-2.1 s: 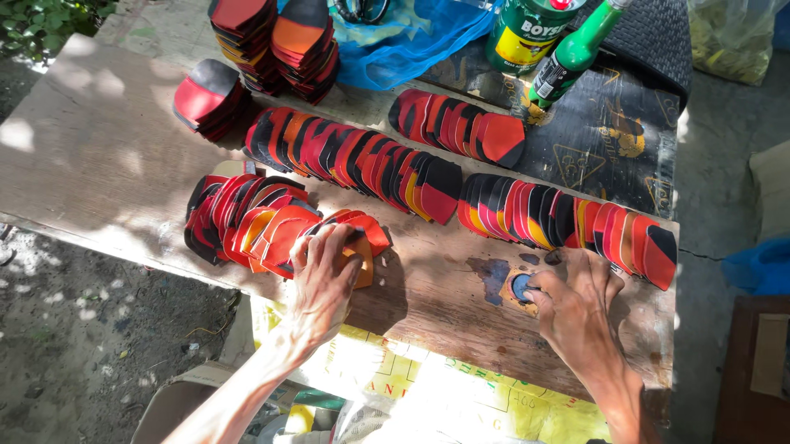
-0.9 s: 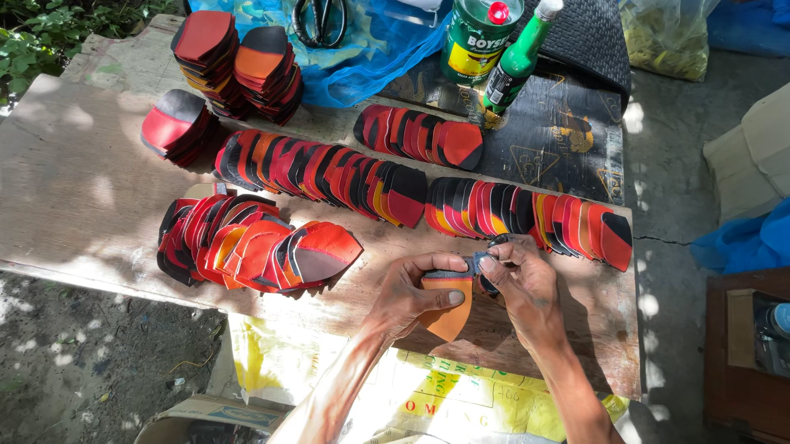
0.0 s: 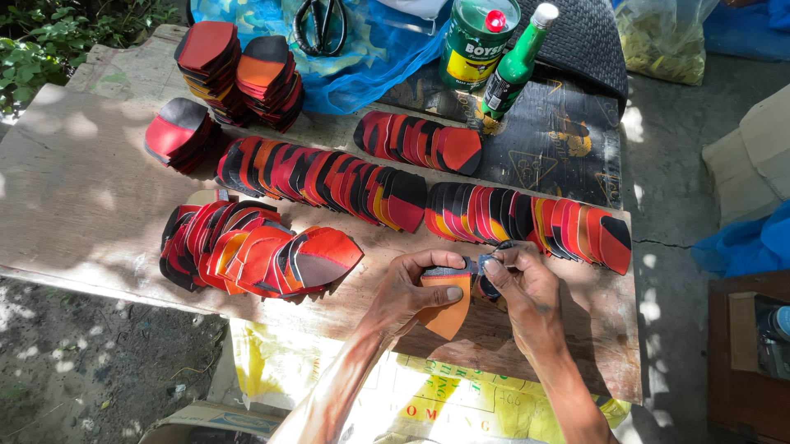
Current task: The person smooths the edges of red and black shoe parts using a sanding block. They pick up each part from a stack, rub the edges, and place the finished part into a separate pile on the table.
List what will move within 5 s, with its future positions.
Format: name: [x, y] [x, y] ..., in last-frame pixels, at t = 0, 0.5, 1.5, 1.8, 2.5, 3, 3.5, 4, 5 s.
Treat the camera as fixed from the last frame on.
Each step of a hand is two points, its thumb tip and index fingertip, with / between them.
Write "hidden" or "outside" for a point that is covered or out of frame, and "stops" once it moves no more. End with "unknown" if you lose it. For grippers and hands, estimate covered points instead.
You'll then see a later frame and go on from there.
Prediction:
small blue-gray sanding block: [483, 264] [479, 269] [468, 280] [480, 262] [475, 263] [470, 273] [477, 267] [473, 268] [493, 249]
orange and black shoe part: [444, 302] [443, 297] [439, 286] [440, 274] [447, 273] [443, 258] [443, 251] [443, 247] [450, 286]
left hand: [459, 294]/[461, 265] [458, 290]/[459, 263] [447, 275]/[452, 247] [447, 274]/[449, 244] [454, 279]/[460, 238] [454, 271]/[452, 220] [452, 266]/[448, 214] [450, 259]/[444, 211] [454, 297]/[467, 250]
right hand: [491, 266]/[490, 264] [485, 270]/[485, 269] [473, 282]/[471, 275] [486, 262]/[485, 253] [484, 263]/[479, 262] [474, 273]/[473, 272] [486, 270]/[486, 263] [483, 273]/[481, 270] [500, 252]/[488, 249]

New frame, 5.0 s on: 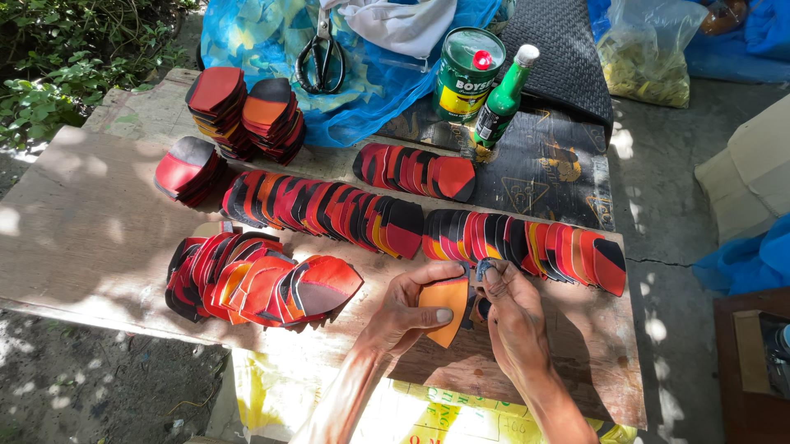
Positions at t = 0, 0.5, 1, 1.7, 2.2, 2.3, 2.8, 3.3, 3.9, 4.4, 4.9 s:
small blue-gray sanding block: [484, 269] [481, 266] [480, 271] [482, 269] [478, 274] [475, 277] [463, 295] [463, 295] [482, 276] [483, 272] [487, 269]
orange and black shoe part: [444, 307] [444, 312] [444, 301] [450, 304] [447, 299] [445, 295] [435, 274] [435, 272] [443, 285] [451, 304] [451, 311]
left hand: [448, 317]/[459, 271] [450, 328]/[463, 281] [450, 314]/[457, 265] [456, 317]/[464, 267] [456, 310]/[462, 261] [453, 304]/[458, 256] [446, 289]/[438, 239] [443, 284]/[436, 237] [448, 299]/[451, 249] [455, 316]/[464, 267] [456, 330]/[466, 280]
right hand: [491, 272]/[479, 269] [486, 266]/[483, 264] [490, 277]/[483, 274] [489, 271]/[478, 267] [487, 274]/[479, 269] [484, 275]/[478, 270] [467, 298]/[462, 299] [465, 297]/[462, 300] [486, 277]/[481, 271] stops

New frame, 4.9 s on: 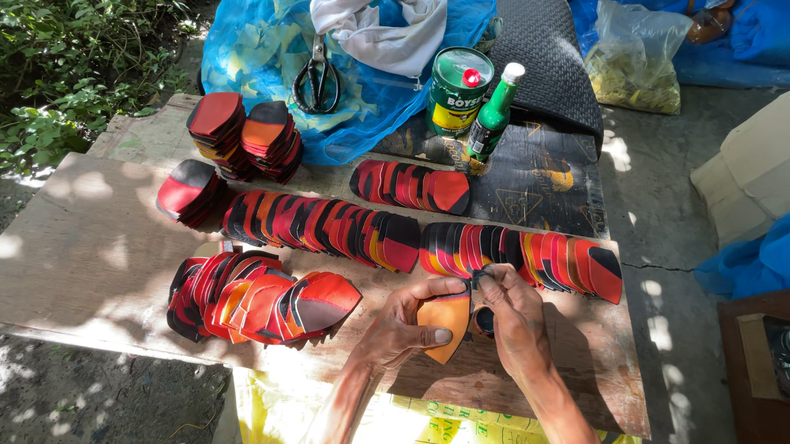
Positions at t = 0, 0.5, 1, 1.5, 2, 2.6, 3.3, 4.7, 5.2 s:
small blue-gray sanding block: [480, 277] [469, 300] [465, 299] [473, 288] [503, 308] [505, 305] [503, 311] [485, 293] [483, 292]
orange and black shoe part: [444, 321] [430, 289] [434, 291] [444, 290] [466, 188] [465, 190] [456, 191] stops
red and dark brown shoe part: [326, 301] [326, 301] [326, 301] [326, 301] [326, 301] [326, 301] [339, 290] [448, 331] [449, 333]
left hand: [450, 340]/[460, 289] [433, 303]/[439, 254] [436, 302]/[442, 255] [451, 303]/[453, 254] [461, 189]/[466, 159] [461, 198]/[462, 172] [348, 282]/[345, 241] [455, 328]/[463, 296] [458, 331]/[468, 299]
right hand: [484, 282]/[480, 278] [476, 303]/[470, 297] [470, 304]/[465, 297] [476, 290]/[470, 289] [500, 313]/[513, 307] [505, 313]/[509, 301] [512, 320]/[507, 305] [489, 297]/[482, 294] [486, 294]/[482, 293]

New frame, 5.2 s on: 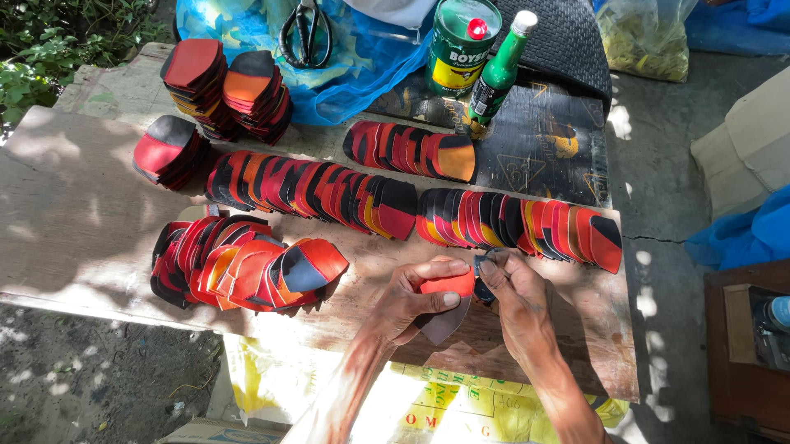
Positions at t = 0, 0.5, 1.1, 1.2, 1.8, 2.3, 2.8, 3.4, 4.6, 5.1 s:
small blue-gray sanding block: [481, 263] [475, 273] [477, 266] [476, 270] [474, 274] [473, 268] [469, 274] [470, 268] [465, 281] [459, 271]
red and dark brown shoe part: [446, 303] [442, 294] [445, 295] [445, 289] [444, 282] [445, 273] [442, 266] [441, 265] [437, 251] [431, 251]
left hand: [455, 302]/[466, 270] [451, 292]/[460, 260] [453, 294]/[463, 261] [452, 286]/[459, 253] [451, 282]/[456, 243] [452, 278]/[453, 233] [451, 272]/[450, 227] [451, 272]/[449, 225] [443, 273]/[438, 213] [439, 271]/[433, 212]
right hand: [485, 265]/[481, 264] [479, 278]/[475, 275] [487, 268]/[481, 265] [481, 275]/[478, 270] [482, 278]/[481, 272] [480, 274]/[476, 268] [474, 278]/[471, 273] [477, 269]/[476, 267] [471, 282]/[468, 280] [465, 274]/[464, 276]

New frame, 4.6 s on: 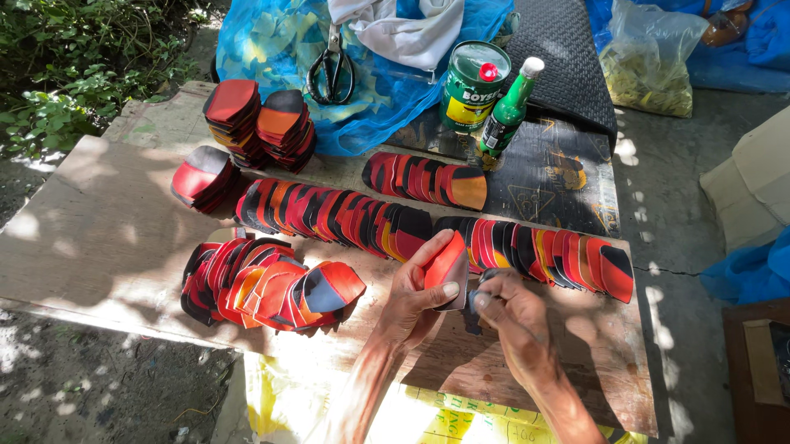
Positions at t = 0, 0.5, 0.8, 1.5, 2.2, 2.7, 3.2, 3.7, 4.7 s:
small blue-gray sanding block: [475, 300] [469, 290] [459, 287] [454, 287] [463, 295] [478, 268] [481, 268] [464, 291] [523, 295]
red and dark brown shoe part: [448, 270] [443, 270] [432, 267] [423, 268] [426, 269] [441, 291] [444, 291] [433, 272] [454, 251]
left hand: [455, 291]/[449, 234] [450, 289]/[444, 233] [436, 285]/[436, 230] [428, 286]/[429, 228] [433, 287]/[433, 229] [447, 317]/[454, 248] [450, 317]/[456, 247] [442, 291]/[438, 231] [456, 258]/[461, 216]
right hand: [481, 300]/[478, 298] [475, 292]/[475, 295] [464, 293]/[464, 295] [456, 290]/[454, 291] [466, 297]/[462, 295] [487, 270]/[471, 266] [485, 267]/[476, 268] [467, 295]/[466, 293] [526, 301]/[531, 297]

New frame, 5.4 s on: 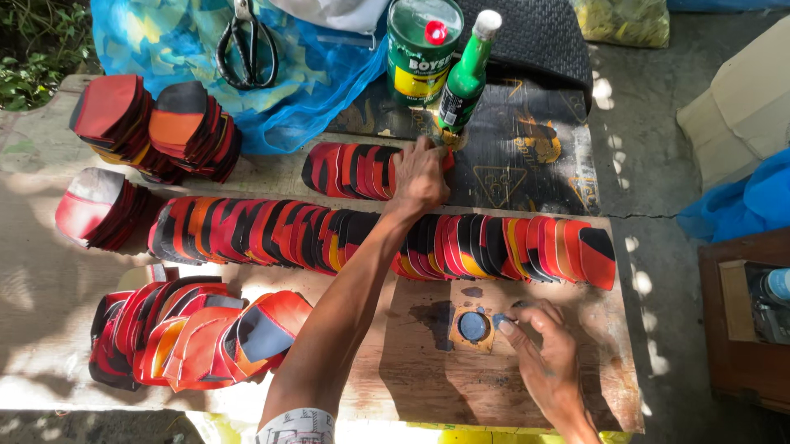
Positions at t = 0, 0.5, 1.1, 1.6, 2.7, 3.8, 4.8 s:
small blue-gray sanding block: [501, 322] [513, 318] [494, 318] [490, 316] [469, 316] stops
red and dark brown shoe part: [444, 164] [425, 182] stops
red and blue-black shoe part: [272, 326] [272, 326] [289, 319] [358, 369] [378, 333] [427, 346] [425, 347]
left hand: [435, 184]/[443, 154] [372, 211]/[367, 175] [282, 320]/[286, 292] [364, 366]/[347, 316] [388, 343]/[379, 304] [425, 358]/[436, 312] [428, 362]/[438, 315]
right hand: [504, 327]/[509, 320] [514, 323]/[519, 307] [497, 328]/[497, 312] [500, 324]/[492, 310] [477, 322]/[482, 309] [478, 327]/[470, 321] [477, 321]/[476, 316]

